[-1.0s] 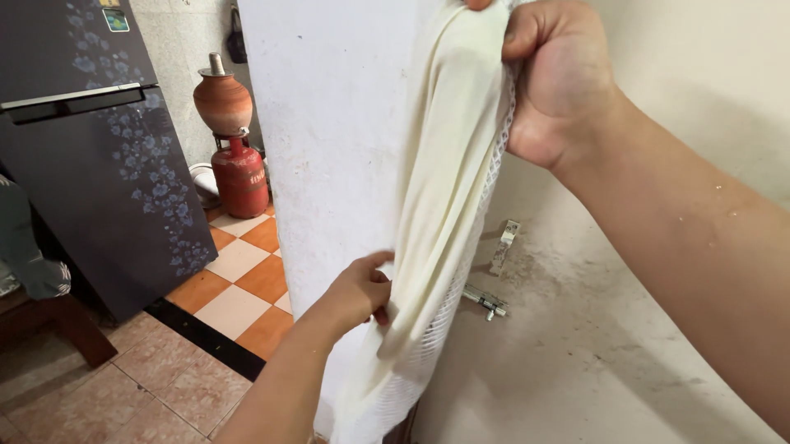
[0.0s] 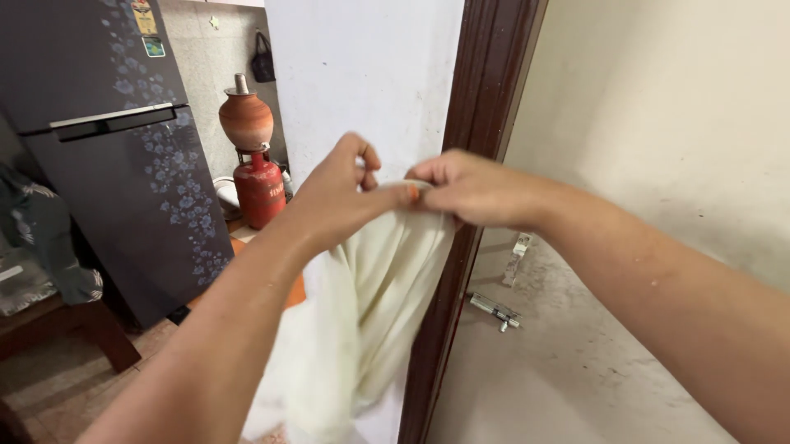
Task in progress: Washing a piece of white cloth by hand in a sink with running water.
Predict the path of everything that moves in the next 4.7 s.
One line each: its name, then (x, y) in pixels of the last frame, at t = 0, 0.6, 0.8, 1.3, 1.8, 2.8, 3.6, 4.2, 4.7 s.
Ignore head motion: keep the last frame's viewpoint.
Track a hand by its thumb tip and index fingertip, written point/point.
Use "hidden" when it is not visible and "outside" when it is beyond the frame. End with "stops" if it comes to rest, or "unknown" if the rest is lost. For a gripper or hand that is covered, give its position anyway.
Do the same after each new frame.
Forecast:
white cloth with lace trim: (368, 302) (466, 270) (452, 251) (416, 290) (425, 311) (449, 264) (380, 261) (439, 277) (413, 269)
left hand: (409, 195)/(374, 168) (379, 257)/(376, 258) (366, 297)/(349, 275) (345, 269)/(353, 223) (441, 160)/(412, 127) (381, 192)/(370, 162) (372, 129)/(361, 113) (394, 175)/(393, 187) (372, 130)/(381, 160)
right hand: (403, 211)/(395, 207) (490, 101)/(486, 110) (516, 88)/(509, 100) (566, 130)/(542, 129) (450, 216)/(435, 172) (439, 162)/(429, 159) (431, 145)/(428, 101) (419, 149)/(419, 145) (411, 168)/(415, 158)

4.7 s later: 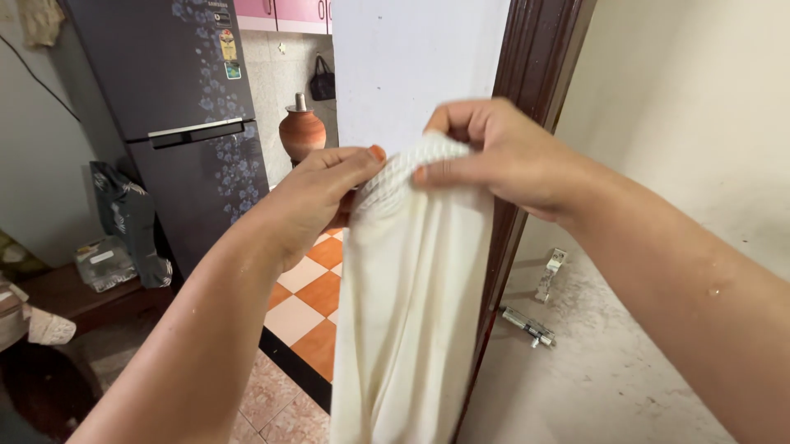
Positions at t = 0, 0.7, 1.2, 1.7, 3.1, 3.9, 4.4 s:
white cloth with lace trim: (411, 296) (442, 282) (401, 295) (410, 280) (403, 287) (379, 331) (407, 317)
left hand: (380, 155)/(387, 183) (362, 159)/(374, 170) (366, 159)/(381, 177) (370, 153)/(398, 173) (301, 234)/(307, 231) (278, 195)/(284, 196) (371, 238)/(360, 238)
right hand: (414, 195)/(420, 185) (407, 124)/(406, 141) (408, 159)/(401, 160) (402, 148)/(402, 157) (559, 168)/(554, 169) (517, 168)/(518, 164) (554, 171)/(555, 175)

